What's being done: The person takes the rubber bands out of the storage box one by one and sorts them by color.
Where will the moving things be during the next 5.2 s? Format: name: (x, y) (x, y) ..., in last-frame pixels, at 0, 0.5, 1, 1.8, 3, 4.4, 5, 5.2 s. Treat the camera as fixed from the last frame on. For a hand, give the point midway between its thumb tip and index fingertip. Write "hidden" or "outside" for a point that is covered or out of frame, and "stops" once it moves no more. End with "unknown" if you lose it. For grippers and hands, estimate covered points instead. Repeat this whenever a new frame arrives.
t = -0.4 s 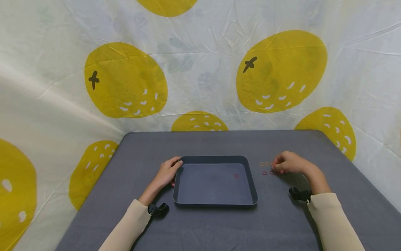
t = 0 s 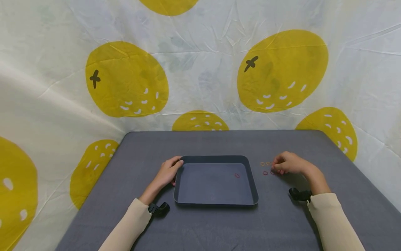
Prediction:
right hand: (278, 170) (276, 170) (276, 169) (274, 165) (232, 157) (241, 171) (231, 173) (232, 174)

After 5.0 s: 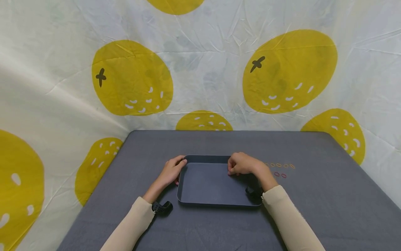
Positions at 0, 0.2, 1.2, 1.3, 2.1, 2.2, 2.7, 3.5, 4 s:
red rubber band: hidden hidden hidden hidden (242, 163) (248, 163) (275, 163) (294, 175) (292, 175)
right hand: (235, 174) (236, 176) (237, 176) (237, 175) (247, 165) (253, 165) (280, 165) (301, 178) (299, 177)

